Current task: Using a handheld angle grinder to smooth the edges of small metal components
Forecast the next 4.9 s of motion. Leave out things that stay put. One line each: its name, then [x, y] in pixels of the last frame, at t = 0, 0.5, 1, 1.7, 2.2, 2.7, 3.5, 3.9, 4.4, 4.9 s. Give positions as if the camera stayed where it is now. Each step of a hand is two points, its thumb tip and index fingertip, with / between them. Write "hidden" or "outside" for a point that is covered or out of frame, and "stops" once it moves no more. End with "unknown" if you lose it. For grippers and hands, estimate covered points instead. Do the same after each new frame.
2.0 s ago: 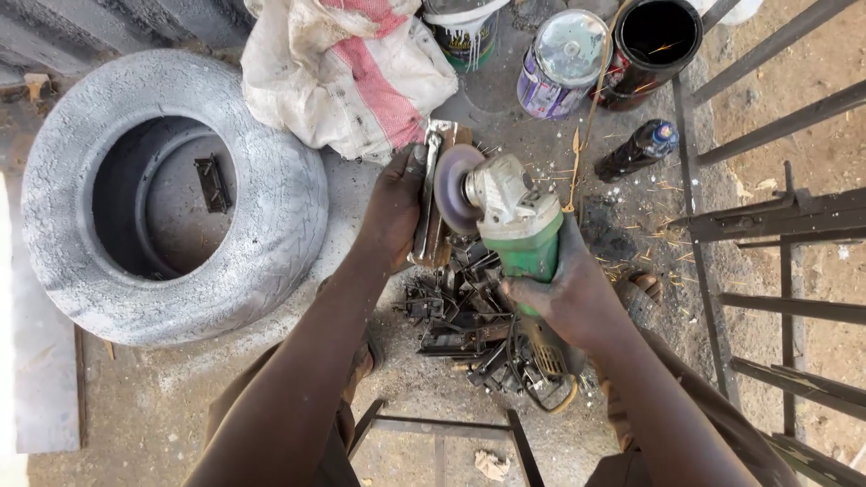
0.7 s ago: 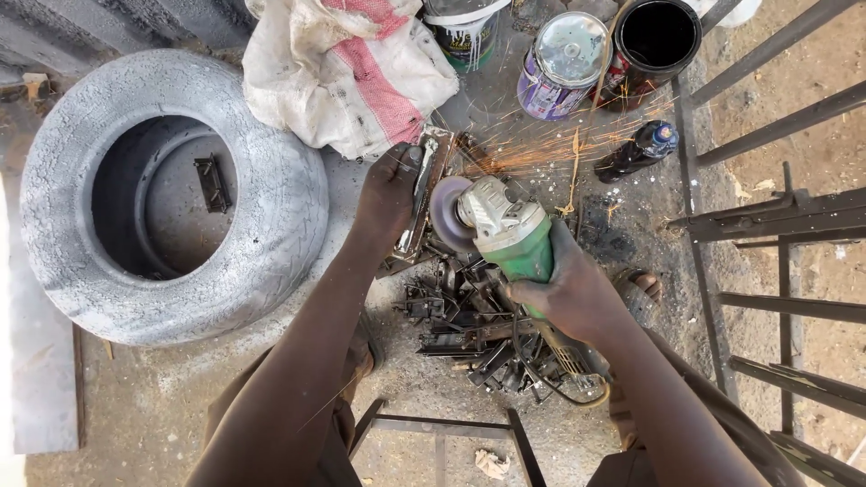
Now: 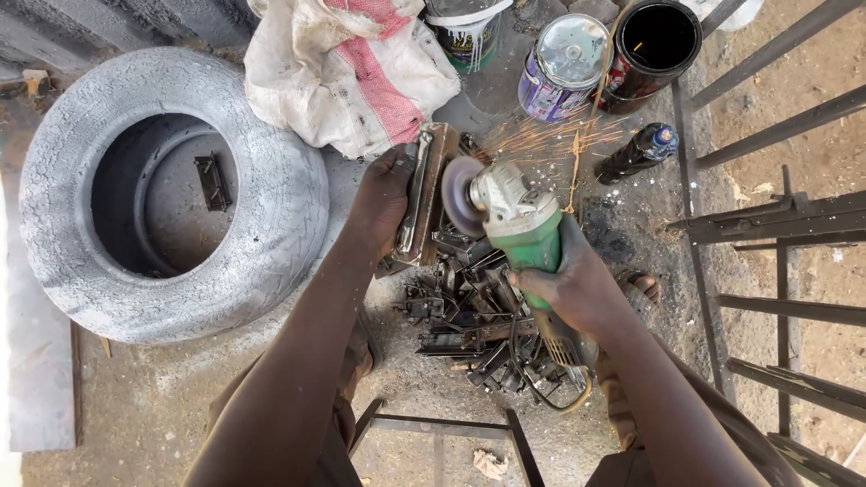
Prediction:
green angle grinder: [528, 238] [515, 238] [515, 232] [513, 233] [514, 232] [515, 238] [512, 229] [514, 229] [515, 228] [530, 223]
metal bracket with rods: [425, 193] [416, 198] [415, 196] [416, 201] [417, 200] [413, 197] [410, 191] [399, 178] [411, 182] [412, 180]
left hand: [417, 151]/[432, 157] [404, 171]/[418, 164] [413, 172]/[423, 171] [421, 182]/[434, 182] [408, 174]/[423, 169] [400, 173]/[412, 172] [390, 176]/[386, 154] [369, 148]/[389, 141] [388, 145]/[405, 146] [381, 144]/[400, 149]
right hand: [507, 282]/[526, 230] [504, 281]/[530, 226] [496, 279]/[522, 225] [502, 283]/[522, 233] [506, 281]/[523, 226] [507, 284]/[527, 224] [494, 276]/[528, 222] [499, 276]/[529, 233] [492, 267]/[522, 224] [501, 262]/[539, 218]

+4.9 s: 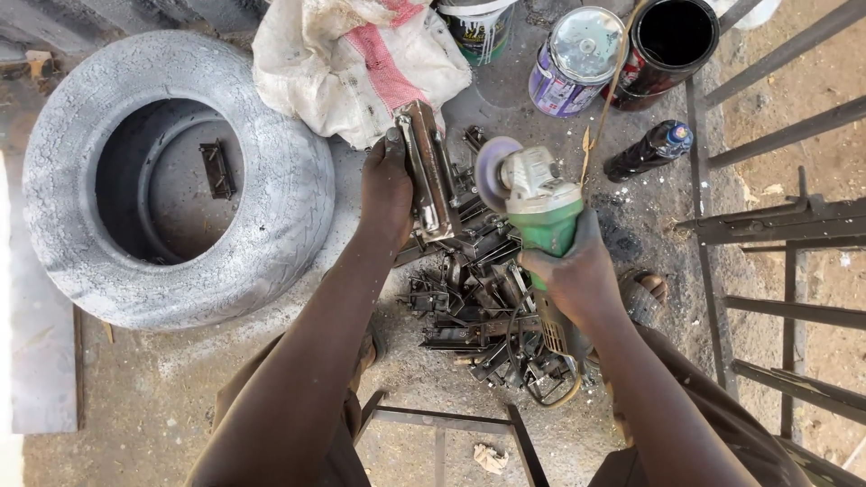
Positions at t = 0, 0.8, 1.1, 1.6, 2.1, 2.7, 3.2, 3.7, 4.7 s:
green angle grinder: [544, 219] [534, 226] [531, 223] [549, 211] [594, 195] [573, 191] [597, 202] [599, 212] [655, 204]
metal bracket with rods: [428, 172] [401, 152] [419, 154] [468, 202] [489, 207] [179, 155] [197, 158] stops
left hand: [394, 135]/[413, 140] [383, 118]/[383, 127] [380, 128]/[400, 133] [434, 158]/[459, 182] [466, 164]/[466, 179] [195, 148]/[185, 145] [434, 295]/[434, 288] [427, 303]/[420, 301] [340, 134]/[394, 142]
right hand: [513, 258]/[553, 215] [519, 266]/[554, 232] [517, 261]/[554, 227] [532, 253]/[571, 217] [559, 236]/[605, 210] [531, 206]/[575, 194] [550, 225]/[589, 205] [548, 238]/[584, 214] [612, 221]/[652, 201]

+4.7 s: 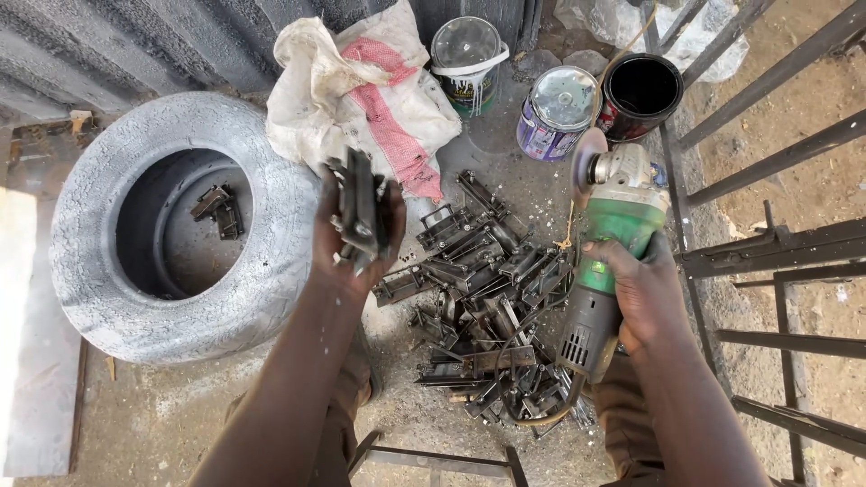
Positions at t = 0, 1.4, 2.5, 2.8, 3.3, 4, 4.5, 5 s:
green angle grinder: [617, 230] [519, 243] [491, 281] [489, 270] [485, 278] [522, 234] stops
metal bracket with rods: [359, 207] [423, 214] [412, 209] [415, 220] [416, 213] [429, 238] [438, 256] [434, 257]
left hand: [335, 175]/[382, 180] [402, 185]/[417, 186] [401, 179]/[420, 183] [408, 189]/[431, 190] [411, 188]/[427, 188] [424, 207]/[439, 215] [436, 222]/[447, 229] [433, 218]/[448, 222]
right hand: [577, 246]/[616, 229] [490, 274]/[517, 250] [470, 313]/[487, 270] [467, 306]/[492, 257] [468, 316]/[489, 265] [493, 274]/[530, 230] [501, 272]/[539, 225] [501, 267]/[539, 220]

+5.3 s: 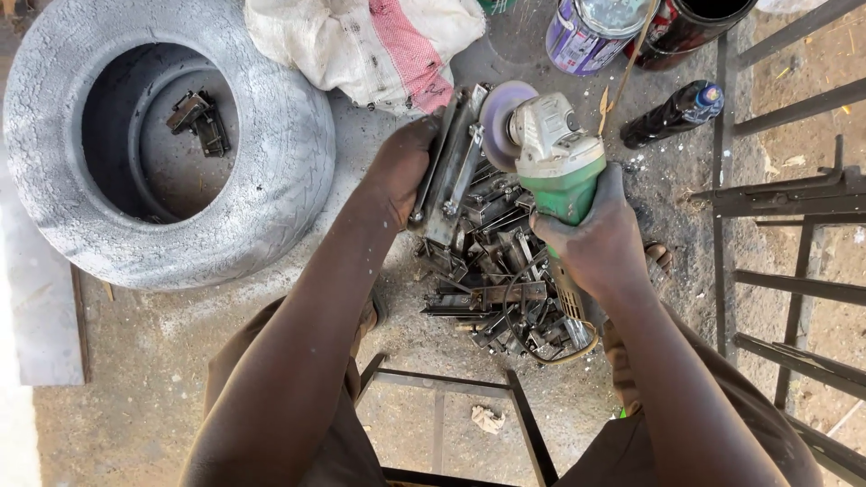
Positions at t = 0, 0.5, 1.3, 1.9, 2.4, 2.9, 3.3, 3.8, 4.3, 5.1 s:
green angle grinder: [562, 179] [524, 219] [506, 249] [508, 246] [505, 253] [505, 259] [516, 235] [541, 204] [506, 229] [530, 208]
metal bracket with rods: [451, 165] [418, 133] [413, 110] [395, 106] [401, 110] [411, 117] [405, 112] [392, 110] [401, 110] [406, 114]
left hand: [442, 118]/[466, 133] [404, 93]/[420, 106] [397, 87]/[417, 79] [369, 71]/[397, 68] [374, 70]/[399, 75] [387, 73]/[408, 76] [384, 94]/[408, 78] [379, 74]/[378, 97] [391, 76]/[383, 107] [398, 82]/[396, 108]
right hand: [530, 223]/[576, 180] [508, 269]/[535, 210] [495, 305]/[507, 217] [497, 301]/[516, 211] [497, 310]/[510, 218] [502, 313]/[506, 222] [507, 294]/[528, 207] [523, 251]/[562, 215] [502, 275]/[530, 215] [517, 259]/[557, 222]

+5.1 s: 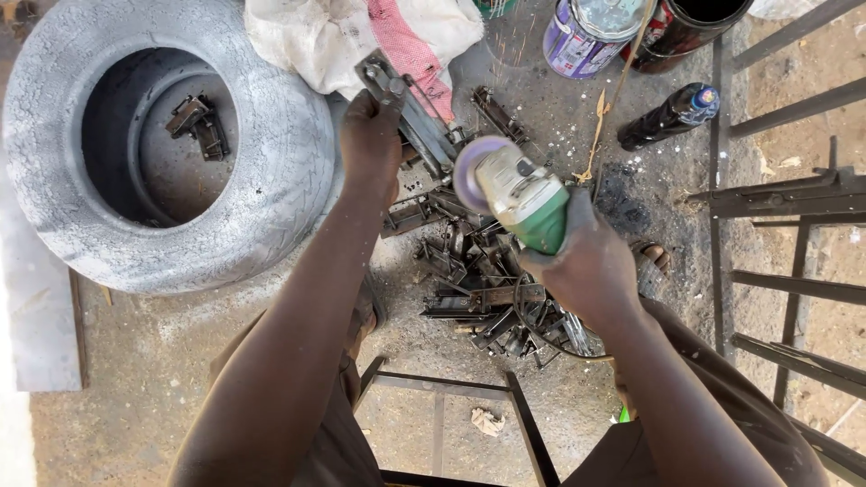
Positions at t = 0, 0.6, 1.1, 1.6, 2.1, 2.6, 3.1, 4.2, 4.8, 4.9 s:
green angle grinder: [532, 208] [586, 170] [574, 177] [573, 180] [574, 181] [575, 177] [572, 183] [567, 186] [579, 179] [580, 179]
metal bracket with rods: [409, 116] [468, 171] [466, 177] [468, 175] [469, 179] [470, 175] [468, 176] [467, 177] [463, 188] [460, 190]
left hand: [401, 85]/[399, 111] [473, 170]/[475, 149] [471, 165]/[473, 147] [470, 164]/[473, 159] [471, 168]/[475, 168] [472, 168]/[478, 164] [468, 165]/[472, 162] [479, 161]/[476, 165] [480, 174]/[480, 166] [479, 181]/[483, 166]
right hand: [520, 259]/[559, 222] [563, 216]/[607, 184] [557, 229]/[597, 193] [558, 231]/[599, 191] [566, 234]/[609, 186] [568, 231]/[609, 187] [567, 234]/[605, 191] [561, 235]/[597, 190] [564, 230]/[606, 183] [566, 230]/[609, 186]

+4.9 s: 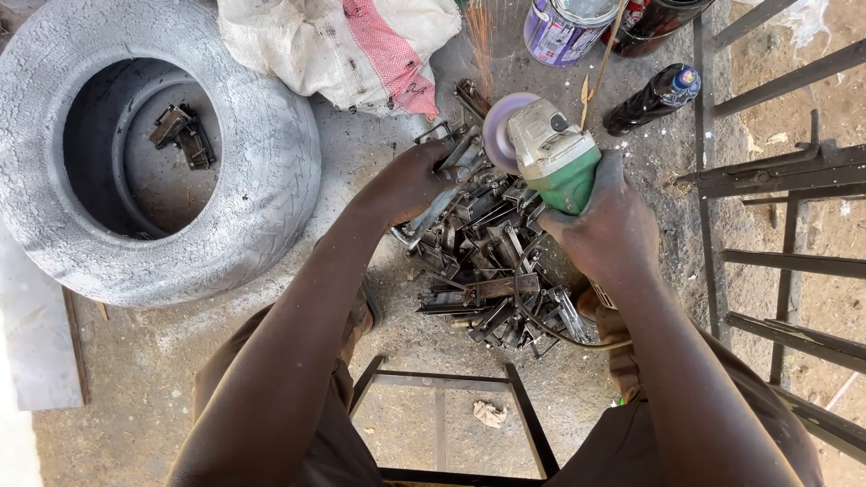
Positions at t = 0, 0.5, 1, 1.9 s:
metal bracket with rods: [441, 184] [443, 195] [453, 188] [457, 195]
left hand: [459, 173]/[463, 158] [460, 193]/[466, 176] [462, 192]/[458, 174] [472, 187]/[468, 176]

